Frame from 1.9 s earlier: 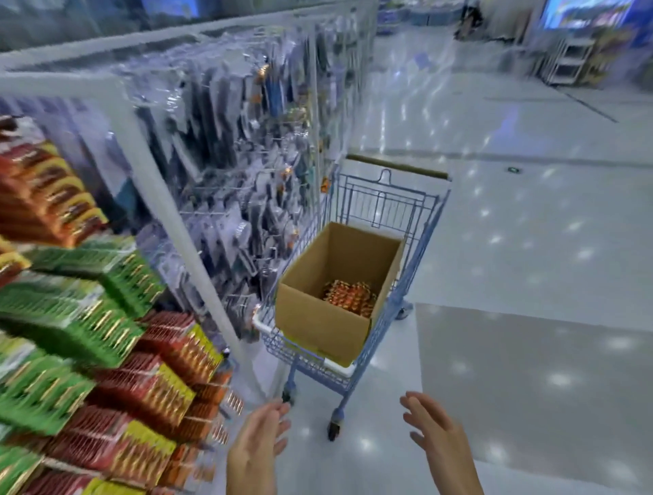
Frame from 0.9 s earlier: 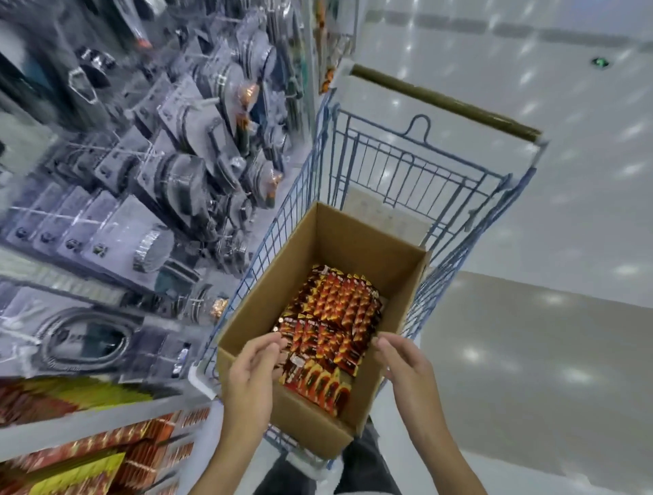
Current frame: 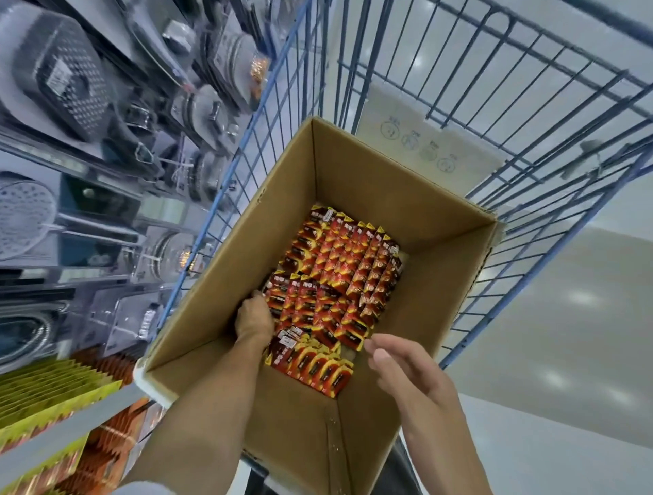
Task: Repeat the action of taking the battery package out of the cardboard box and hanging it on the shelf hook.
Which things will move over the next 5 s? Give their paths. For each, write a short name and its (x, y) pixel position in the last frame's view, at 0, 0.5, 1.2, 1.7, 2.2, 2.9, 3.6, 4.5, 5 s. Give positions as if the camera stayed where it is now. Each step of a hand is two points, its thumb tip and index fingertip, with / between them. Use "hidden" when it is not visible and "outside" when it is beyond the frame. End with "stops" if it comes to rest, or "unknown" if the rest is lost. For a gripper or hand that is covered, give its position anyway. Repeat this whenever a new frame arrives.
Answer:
red and yellow battery pack: (273, 304) (303, 287) (253, 307) (227, 356) (191, 356) outside hidden hidden hidden
red and yellow battery pack: hidden hidden hidden (365, 307) (357, 301) outside hidden hidden hidden
left hand: (256, 307)/(259, 305) (285, 284)/(295, 280) (224, 300)/(242, 292) (204, 348)/(218, 337) (156, 347)/(177, 332) outside unknown
right hand: (378, 346)/(372, 333) (387, 331)/(379, 320) (409, 322)/(394, 302) (351, 340)/(339, 315) (347, 300)/(357, 297) outside unknown

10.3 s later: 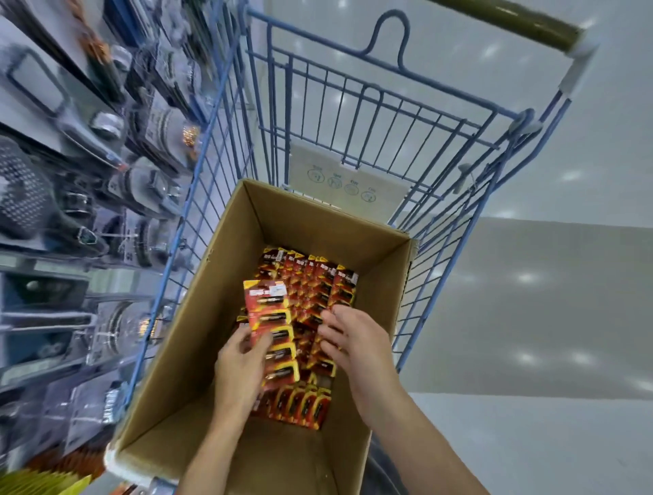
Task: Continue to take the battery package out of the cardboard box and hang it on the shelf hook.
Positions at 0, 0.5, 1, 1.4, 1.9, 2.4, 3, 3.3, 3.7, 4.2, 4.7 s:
red and yellow battery pack: (271, 335) (241, 370) (194, 424) outside outside hidden hidden hidden hidden hidden hidden
red and yellow battery pack: (343, 291) (340, 298) (331, 311) (290, 365) outside hidden hidden hidden hidden hidden hidden
right hand: (331, 315)/(327, 311) (305, 321)/(325, 304) (320, 318)/(322, 324) (260, 457)/(297, 357) outside unknown

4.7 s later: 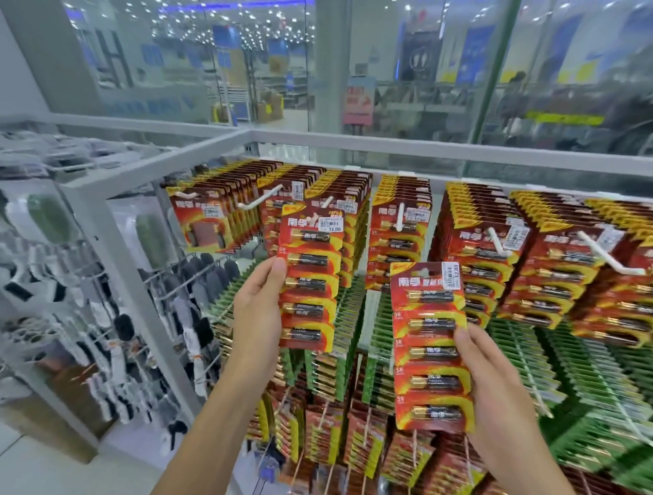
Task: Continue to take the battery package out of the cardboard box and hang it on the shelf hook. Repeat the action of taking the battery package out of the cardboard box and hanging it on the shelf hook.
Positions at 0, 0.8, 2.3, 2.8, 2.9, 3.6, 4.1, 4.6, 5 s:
red and yellow battery pack: (308, 279) (333, 249) hidden hidden hidden hidden hidden hidden hidden
red and yellow battery pack: (431, 348) (388, 295) hidden hidden hidden hidden hidden hidden hidden
left hand: (283, 260)/(302, 259) (310, 241)/(321, 244) outside outside outside outside outside outside outside
right hand: (458, 321)/(446, 310) (418, 281)/(397, 276) outside unknown

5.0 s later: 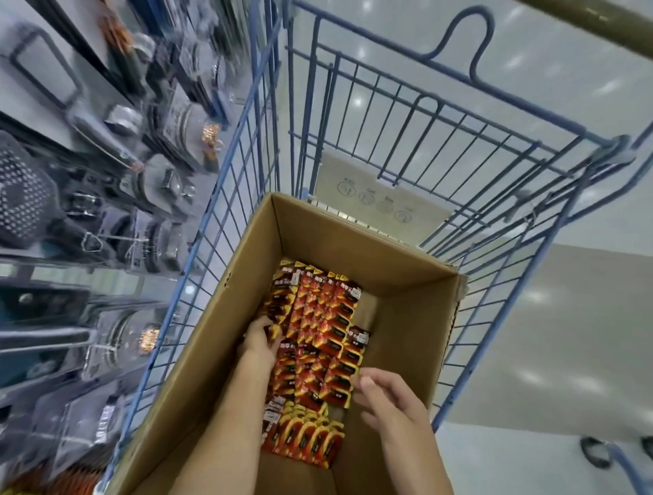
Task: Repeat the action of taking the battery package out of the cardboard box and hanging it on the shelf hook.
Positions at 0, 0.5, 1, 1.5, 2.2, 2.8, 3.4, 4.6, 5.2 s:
red and yellow battery pack: (281, 303) (270, 374) (265, 351) (255, 338) hidden hidden hidden hidden hidden
red and yellow battery pack: (339, 317) (339, 317) (341, 316) (331, 324) outside hidden hidden hidden hidden
left hand: (278, 321)/(275, 324) (284, 405)/(277, 375) (263, 426)/(257, 341) (247, 382)/(238, 322) unknown
right hand: (361, 371)/(353, 370) (348, 321)/(340, 330) (326, 312)/(345, 327) (319, 332)/(328, 313) outside unknown

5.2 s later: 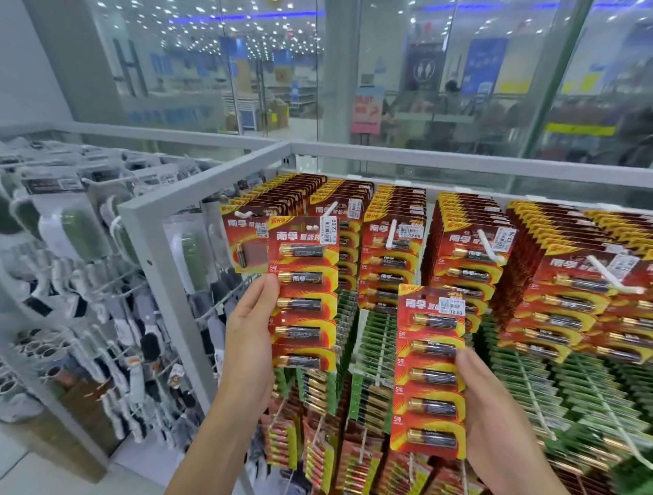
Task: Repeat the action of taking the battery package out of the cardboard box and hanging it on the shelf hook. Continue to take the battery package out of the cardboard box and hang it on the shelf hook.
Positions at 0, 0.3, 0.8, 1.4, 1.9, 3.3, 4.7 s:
red and yellow battery pack: (303, 296) (305, 296) (330, 259) (330, 253) (331, 248) hidden hidden
red and yellow battery pack: (430, 373) (426, 372) (460, 360) (477, 329) (465, 288) hidden hidden
left hand: (274, 281)/(296, 276) (277, 277)/(300, 275) (309, 239)/(326, 244) (310, 248)/(317, 252) (299, 293)/(306, 285) unknown
right hand: (453, 346)/(437, 335) (449, 347)/(432, 336) (499, 339)/(481, 325) (514, 310)/(488, 301) (496, 292)/(473, 298) unknown

